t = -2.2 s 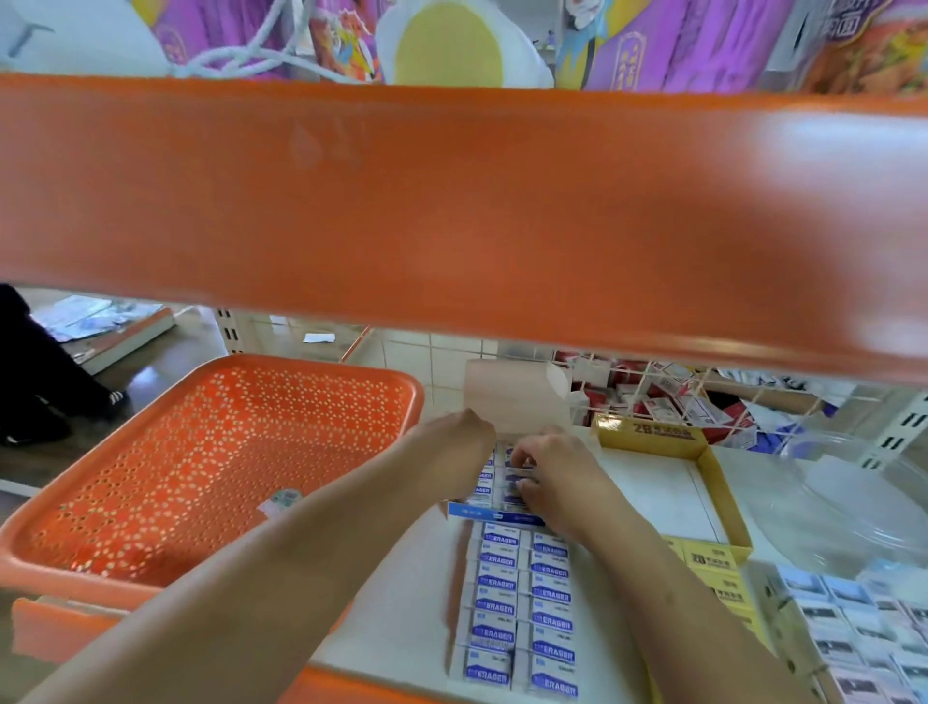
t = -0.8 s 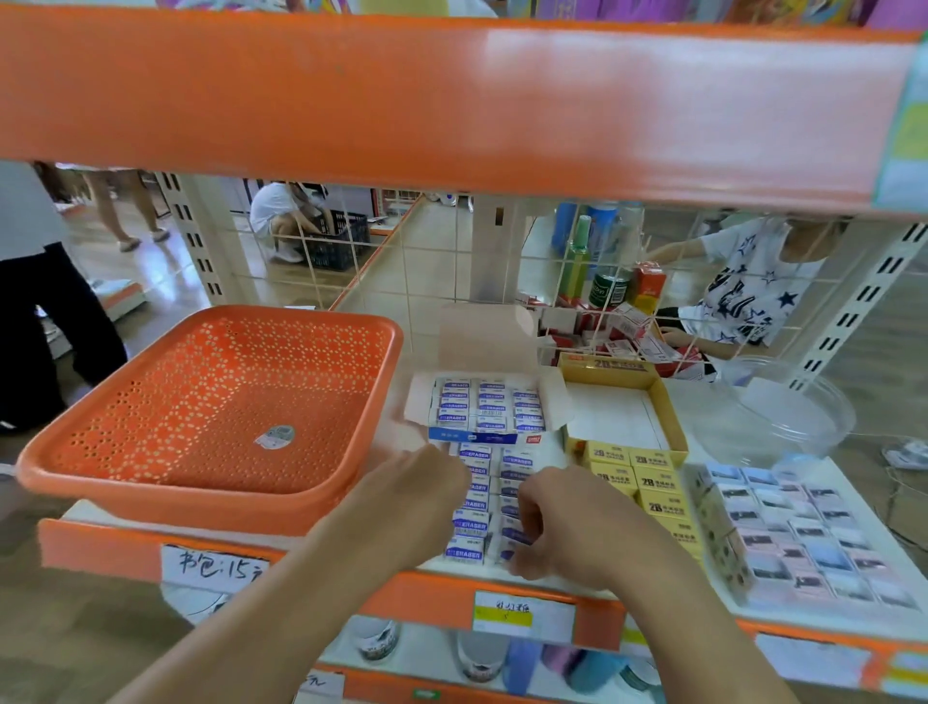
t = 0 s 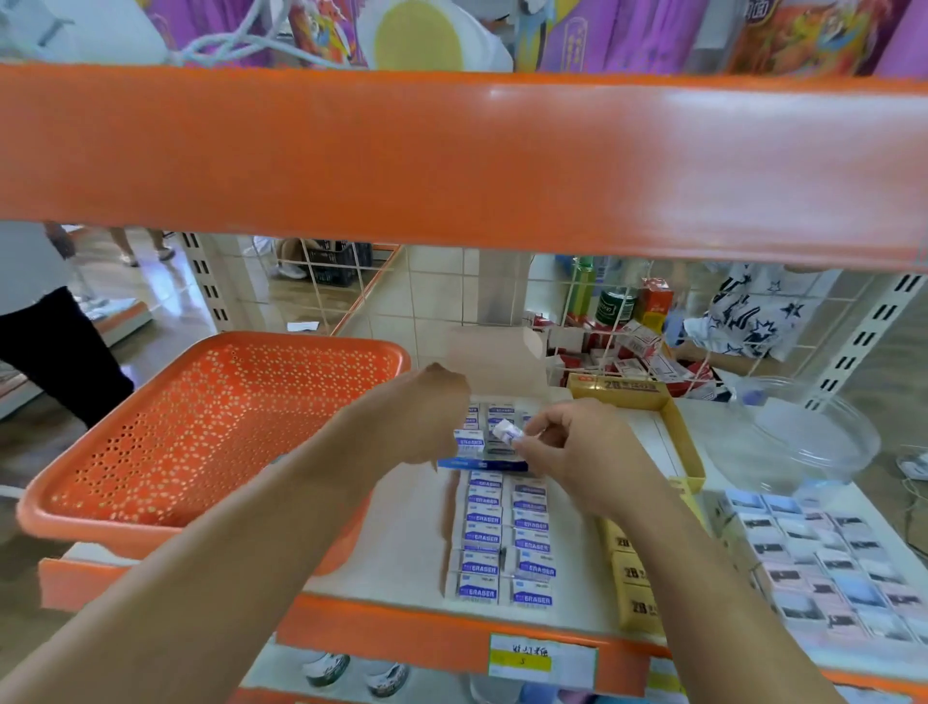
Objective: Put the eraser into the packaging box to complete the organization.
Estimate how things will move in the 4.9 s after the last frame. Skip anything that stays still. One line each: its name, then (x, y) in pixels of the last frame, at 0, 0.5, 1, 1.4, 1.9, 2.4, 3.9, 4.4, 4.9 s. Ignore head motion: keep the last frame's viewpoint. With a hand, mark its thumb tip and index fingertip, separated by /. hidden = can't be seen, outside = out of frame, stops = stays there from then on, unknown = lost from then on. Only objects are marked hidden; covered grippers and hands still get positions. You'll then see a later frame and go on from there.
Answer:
left hand: (449, 435)/(449, 426) (459, 442)/(451, 427) (449, 436)/(448, 432) (475, 452)/(457, 439) (493, 498)/(466, 492) (470, 525)/(457, 526) (500, 454)/(490, 444) (475, 447)/(489, 455) (498, 456)/(479, 452)
right hand: (506, 435)/(516, 444) (501, 437)/(504, 437) (499, 437)/(504, 433) (501, 438)/(506, 438) (525, 462)/(534, 465) (528, 568)/(536, 545) (529, 452)/(538, 448) (540, 450)/(537, 450) (547, 451)/(529, 457)

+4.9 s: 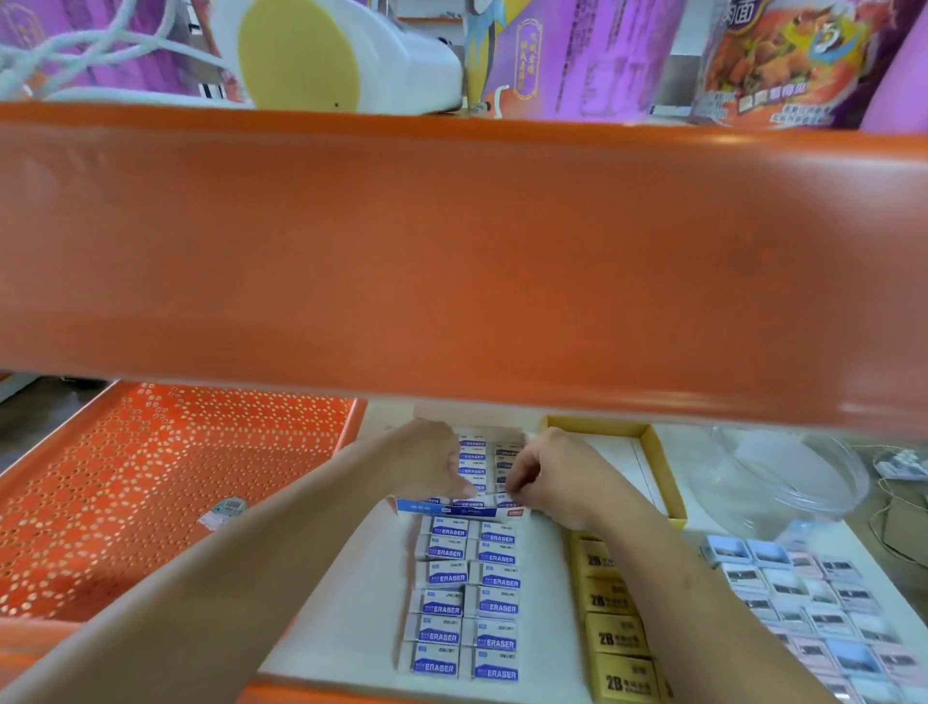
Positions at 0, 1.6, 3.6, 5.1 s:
left hand: (464, 498)/(444, 491) (431, 581)/(424, 568) (436, 514)/(424, 499) (454, 422)/(461, 417)
right hand: (518, 490)/(499, 497) (487, 606)/(498, 596) (512, 468)/(499, 475) (531, 434)/(514, 432)

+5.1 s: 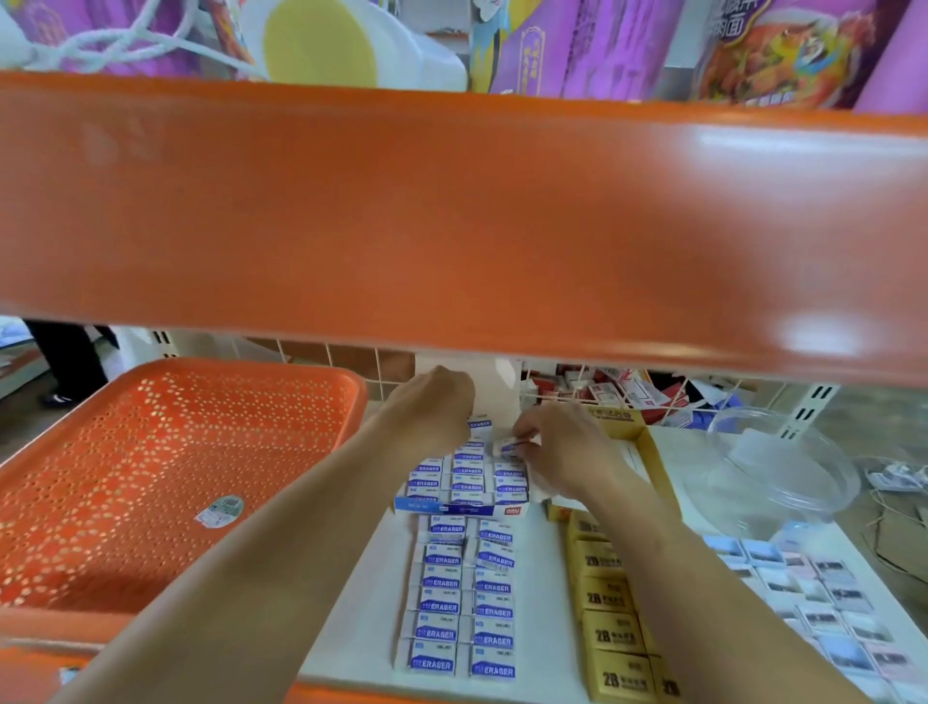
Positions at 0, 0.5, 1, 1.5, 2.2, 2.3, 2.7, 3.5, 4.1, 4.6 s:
white eraser in blue sleeve: (448, 525) (448, 525) (448, 525) (448, 525) (448, 525) (448, 525) (448, 525) (448, 525) (448, 542) (425, 487)
white eraser in blue sleeve: (496, 554) (496, 554) (496, 554) (496, 554) (496, 554) (496, 554) (496, 554) (490, 556) (486, 559) (467, 493)
left hand: (453, 423)/(460, 418) (485, 434)/(485, 422) (493, 443)/(487, 430) (480, 434)/(488, 438) (472, 427)/(480, 439) (470, 428)/(476, 435) (464, 443)/(471, 443) (414, 496)/(427, 496) (410, 531)/(413, 546) (412, 491)/(410, 464)

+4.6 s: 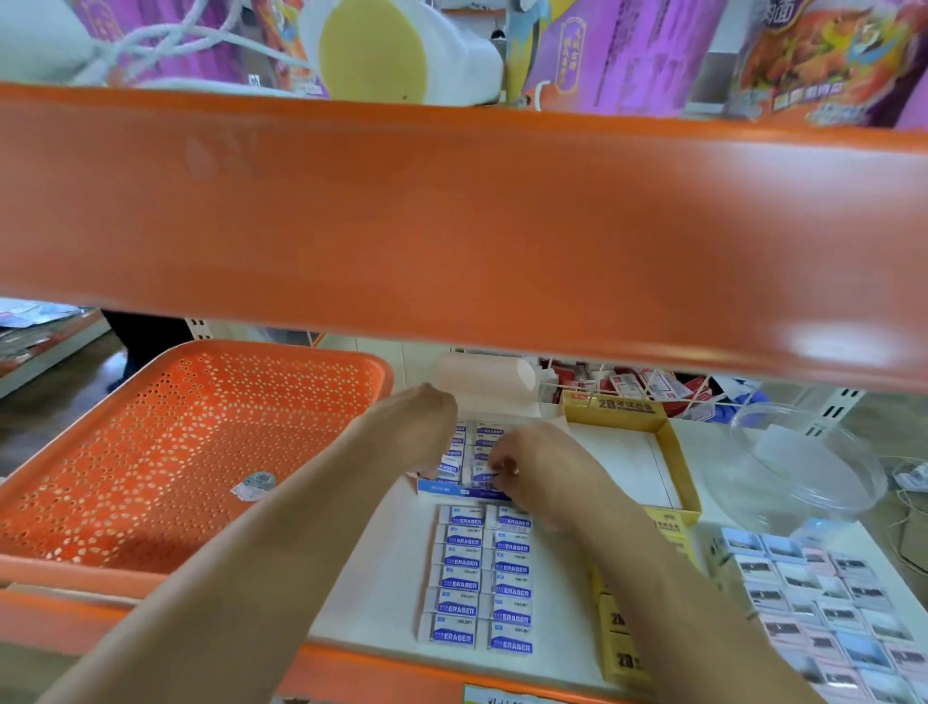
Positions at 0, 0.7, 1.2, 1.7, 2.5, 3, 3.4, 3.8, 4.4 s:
white eraser in blue sleeve: (465, 517) (465, 517) (465, 517) (469, 517) (488, 454) (491, 463) stops
white eraser in blue sleeve: (513, 518) (513, 518) (513, 518) (509, 525) (530, 470) (527, 472) stops
left hand: (434, 473)/(432, 447) (436, 453)/(435, 450) (448, 502)/(447, 506) (442, 508)/(445, 499) (456, 430)/(467, 431) (464, 444)/(486, 447) (486, 464)/(486, 450) (471, 452)/(475, 444) (479, 459)/(478, 451)
right hand: (500, 471)/(498, 483) (499, 468)/(490, 471) (515, 513)/(510, 503) (509, 522)/(508, 512) (541, 472)/(520, 462) (541, 472)/(522, 463) (540, 467)/(524, 469) (539, 469)/(526, 478) (542, 466)/(524, 462)

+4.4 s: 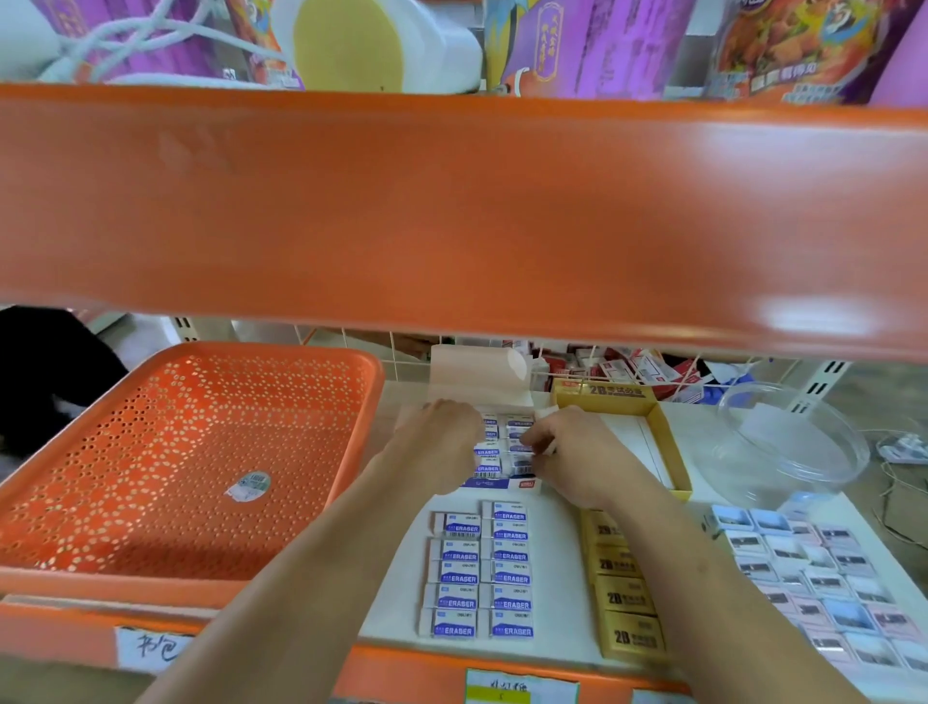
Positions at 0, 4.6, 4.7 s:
right hand: (536, 453)/(518, 451) (537, 457)/(526, 469) (527, 495)/(524, 510)

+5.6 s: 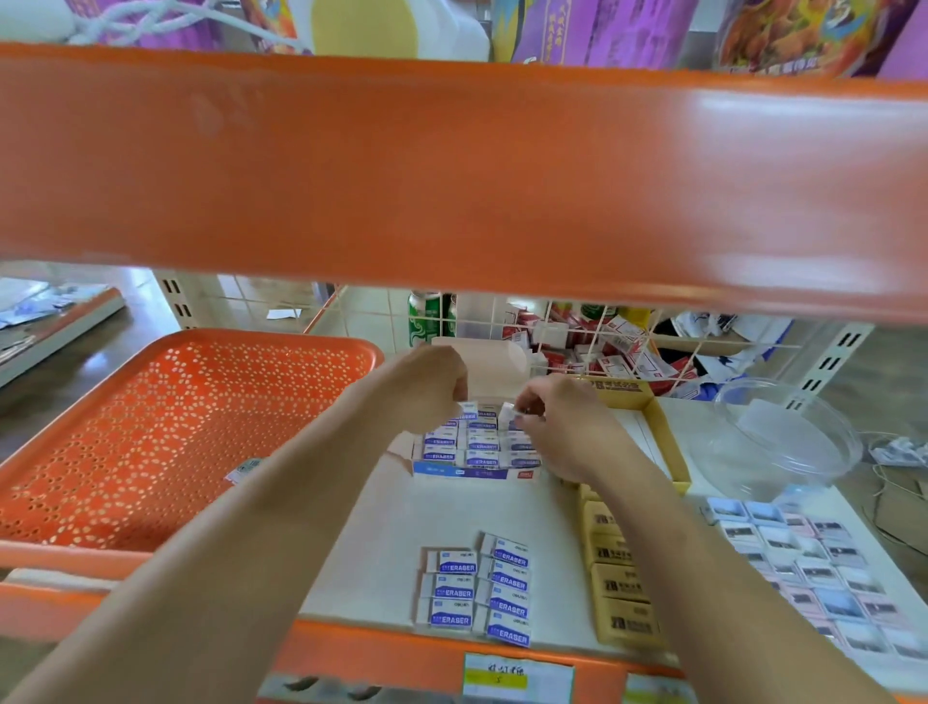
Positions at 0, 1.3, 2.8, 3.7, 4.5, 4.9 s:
white and blue eraser packaging box: (480, 441) (480, 441) (478, 443) (481, 488) stops
white eraser in blue sleeve: (455, 562) (465, 556) (446, 421) hidden hidden hidden
white eraser in blue sleeve: (506, 552) (500, 551) (477, 418) (482, 444) stops
left hand: (450, 399)/(462, 397) (475, 562)/(468, 531) (439, 407)/(444, 411) (438, 450)/(451, 453) (454, 479)/(455, 457) (451, 542)/(453, 545)
right hand: (516, 409)/(513, 408) (511, 548)/(509, 534) (492, 403)/(472, 410) (492, 447)/(476, 458) (493, 444)/(481, 458) (517, 490)/(508, 502)

